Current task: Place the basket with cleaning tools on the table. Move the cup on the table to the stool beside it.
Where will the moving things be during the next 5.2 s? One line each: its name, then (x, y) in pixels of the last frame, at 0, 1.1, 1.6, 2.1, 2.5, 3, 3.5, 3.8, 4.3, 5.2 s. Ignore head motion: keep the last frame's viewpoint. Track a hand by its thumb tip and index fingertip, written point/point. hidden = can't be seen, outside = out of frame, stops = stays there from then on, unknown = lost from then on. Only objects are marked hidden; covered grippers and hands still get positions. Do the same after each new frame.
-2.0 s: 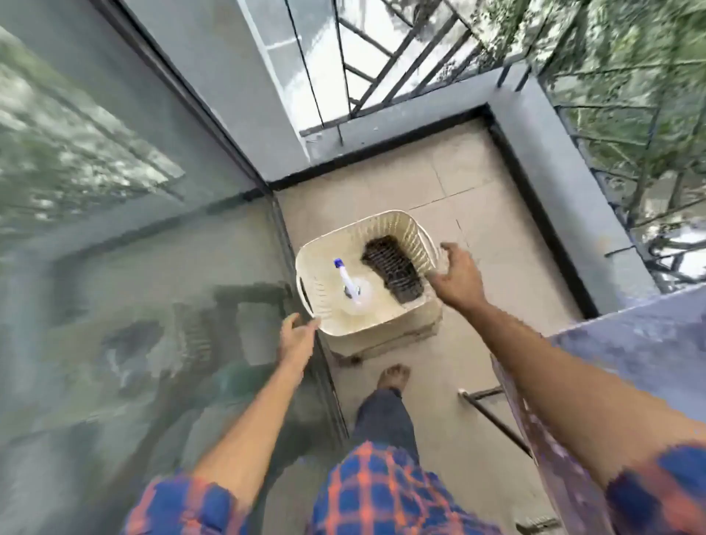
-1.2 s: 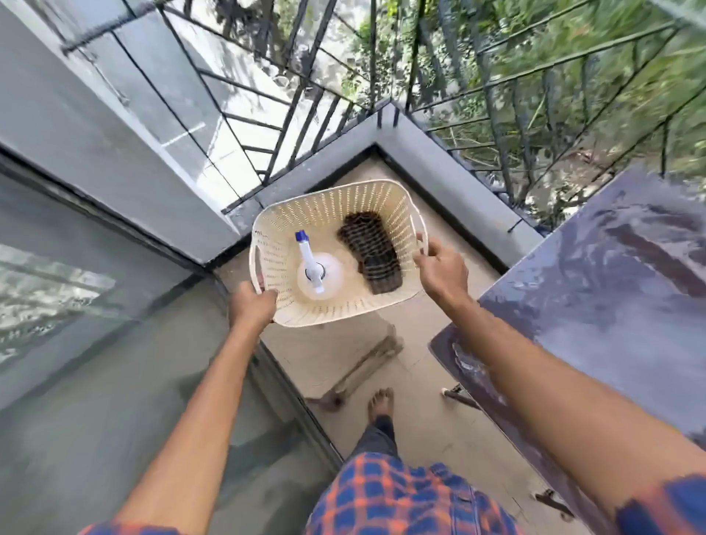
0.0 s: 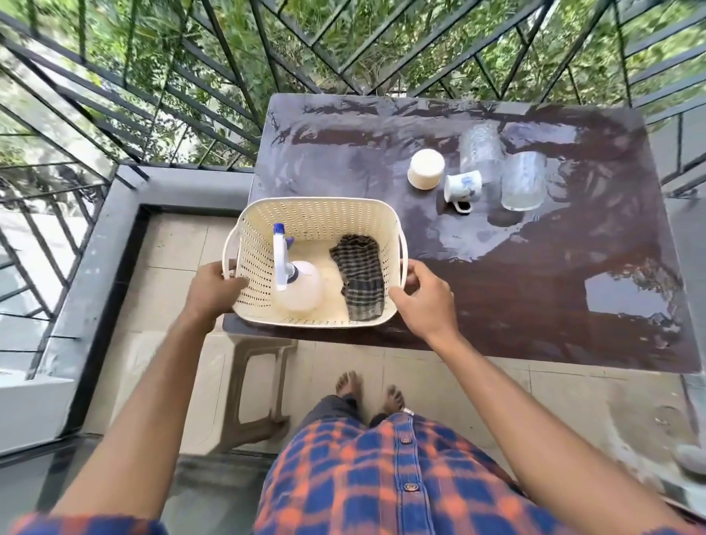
white spray bottle with blue nozzle: (293, 278) (301, 251) stops
clear drinking glass: (481, 150) (481, 150) (484, 149) (487, 147) (483, 107) (166, 74) (55, 363) (150, 412) (176, 413) (176, 421)
clear drinking glass: (523, 181) (523, 181) (518, 178) (533, 180) (541, 132) (280, 91) (83, 305) (170, 355) (184, 372) (183, 370)
left hand: (242, 286)/(252, 273) (408, 187)/(402, 183) (504, 149)/(467, 127) (517, 137)/(469, 123) (509, 97)/(470, 93) (189, 72)/(120, 51) (65, 349)/(25, 362) (163, 402)/(138, 403) (188, 409)/(160, 408) (64, 286)/(63, 280)
right hand: (392, 288)/(395, 270) (527, 189)/(533, 179) (507, 164)/(544, 152) (524, 165)/(559, 149) (531, 123)/(571, 98) (259, 109)/(273, 45) (85, 328)/(61, 289) (176, 369)/(158, 350) (196, 377)/(170, 369) (90, 281)/(92, 273)

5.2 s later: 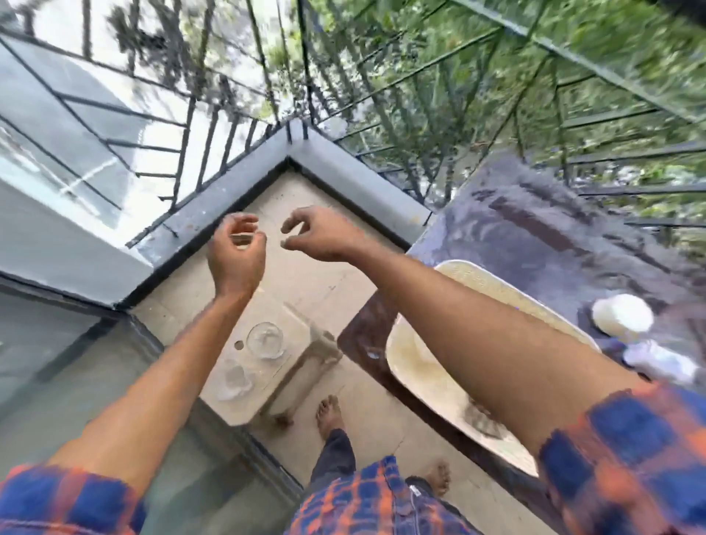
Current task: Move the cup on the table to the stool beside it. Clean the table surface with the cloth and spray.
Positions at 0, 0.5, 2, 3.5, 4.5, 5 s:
small cream cup: (622, 317) (622, 317) (683, 270) (177, 338) (188, 345) hidden
white mug with blue print: (662, 363) (662, 363) outside (227, 295) (231, 310) hidden
left hand: (260, 233)/(259, 225) (696, 259)/(694, 250) (687, 301)/(663, 250) (206, 343)/(172, 338) (187, 317)/(169, 300) (352, 268)/(350, 239)
right hand: (283, 243)/(285, 234) (691, 311)/(686, 304) outside (223, 316)/(224, 289) (234, 293)/(234, 285) (342, 222)/(342, 211)

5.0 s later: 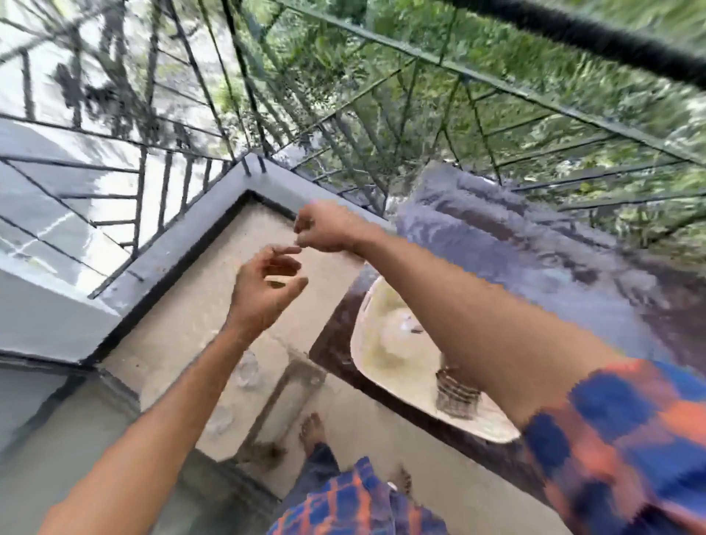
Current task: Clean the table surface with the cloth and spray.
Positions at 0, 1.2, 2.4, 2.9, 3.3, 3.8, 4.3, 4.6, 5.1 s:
white spray bottle with blue nozzle: (404, 331) (430, 344) (529, 305) (600, 398) (576, 380) (588, 363) (611, 359) (615, 355) (620, 352)
dark checked cloth: (458, 392) (462, 354) outside outside (637, 377) (698, 335) outside (683, 333) outside
left hand: (307, 280)/(302, 254) (435, 363)/(468, 320) (641, 240)/(635, 245) outside (670, 322)/(680, 341) (675, 303)/(684, 321) (699, 301)/(705, 316) outside/(705, 309) outside
right hand: (295, 240)/(295, 231) (451, 364)/(468, 348) outside (700, 420)/outside (646, 407)/(643, 377) (689, 347)/(705, 327) outside (691, 360)/(687, 333) outside

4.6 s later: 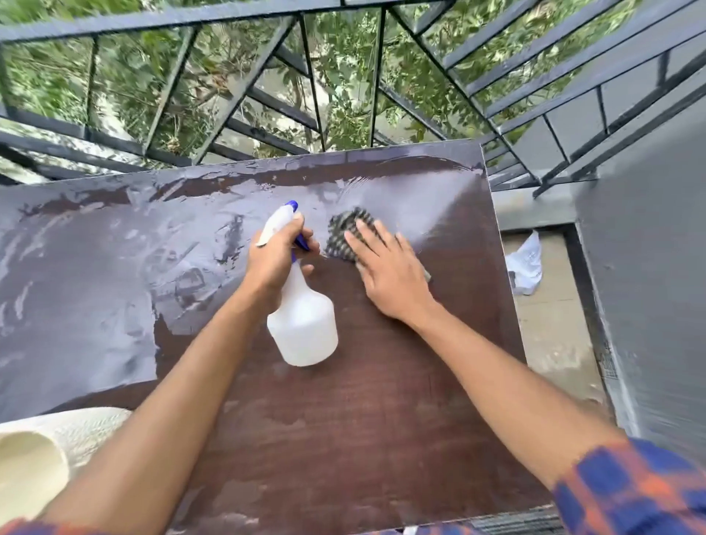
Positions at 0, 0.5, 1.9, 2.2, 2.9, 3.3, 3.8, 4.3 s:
white spray bottle with blue nozzle: (300, 309) (302, 301) (191, 334) (181, 339) (162, 403) (165, 415) (209, 409) (264, 387)
dark checked cloth: (353, 236) (415, 140) (299, 156) (202, 224) (208, 303) (235, 194) (309, 221) (313, 303)
left hand: (299, 217)/(307, 229) (298, 208)/(308, 224) (169, 242)/(182, 257) (164, 247)/(179, 259) (133, 303)/(150, 313) (136, 313)/(158, 324) (190, 305)/(211, 315) (257, 284)/(275, 300)
right hand: (364, 267)/(353, 237) (402, 163)/(412, 128) (285, 177)/(290, 140) (222, 249)/(202, 223) (237, 323)/(208, 309) (246, 217)/(229, 186) (329, 242)/(312, 221) (343, 320)/(316, 306)

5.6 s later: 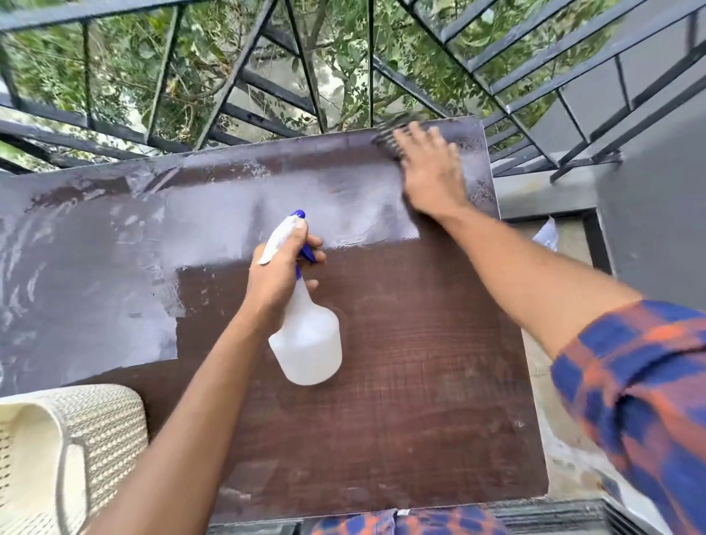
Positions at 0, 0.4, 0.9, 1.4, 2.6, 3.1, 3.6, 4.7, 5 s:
white spray bottle with blue nozzle: (304, 329) (326, 363) (257, 465) outside outside outside outside outside outside
dark checked cloth: (402, 140) (473, 193) (466, 274) (236, 408) (214, 456) (286, 335) (405, 396) (498, 370) (502, 414)
left hand: (301, 221)/(320, 244) (329, 252)/(347, 275) (245, 347)/(269, 362) (148, 457)/(179, 456) outside (160, 525)/(185, 520) (272, 512)/(288, 523) (397, 450)/(403, 460) (393, 428)/(399, 443)
right hand: (409, 162)/(400, 130) (469, 229)/(474, 192) (435, 304)/(458, 270) (253, 441)/(232, 423) (236, 488)/(202, 469) (308, 359)/(284, 329) (450, 423)/(409, 401) (510, 411)/(502, 373) (516, 456)/(505, 418)

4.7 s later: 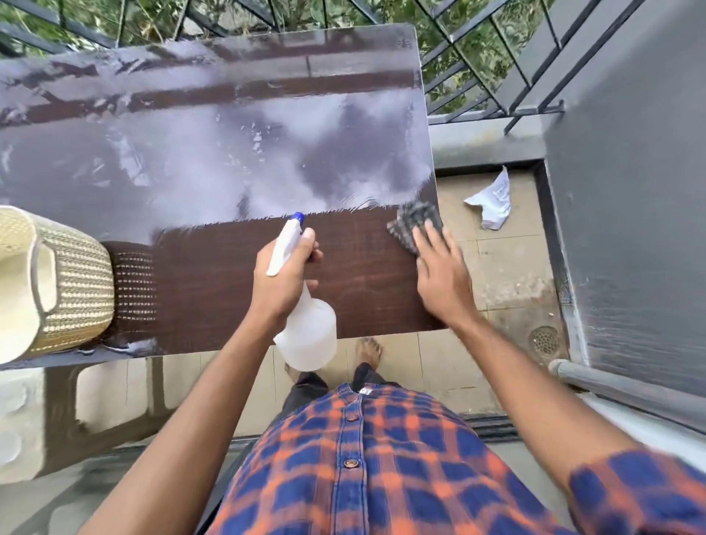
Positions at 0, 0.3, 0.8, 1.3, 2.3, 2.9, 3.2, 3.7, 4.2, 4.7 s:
white spray bottle with blue nozzle: (303, 320) (299, 307) (293, 242) (247, 116) (140, 174) (146, 189) (162, 191) (191, 176) (214, 162) (246, 142)
dark checked cloth: (416, 226) (420, 266) (399, 120) (402, 26) (145, 120) (178, 149) (212, 110) (248, 152) (294, 33) (309, 148)
left hand: (310, 230)/(317, 247) (309, 218)/(316, 236) (296, 149)/(303, 170) (234, 28)/(240, 42) (104, 98)/(120, 106) (122, 109)/(132, 117) (143, 110)/(156, 121) (181, 91)/(197, 112) (207, 80)/(217, 99) (252, 59)/(257, 76)
right hand: (424, 260)/(420, 230) (430, 299)/(422, 269) (401, 151)/(403, 120) (392, 53)/(403, 25) (172, 141)/(148, 135) (192, 177)/(171, 170) (238, 123)/(214, 112) (272, 174)/(248, 156) (309, 51)/(297, 29) (332, 165)/(314, 152)

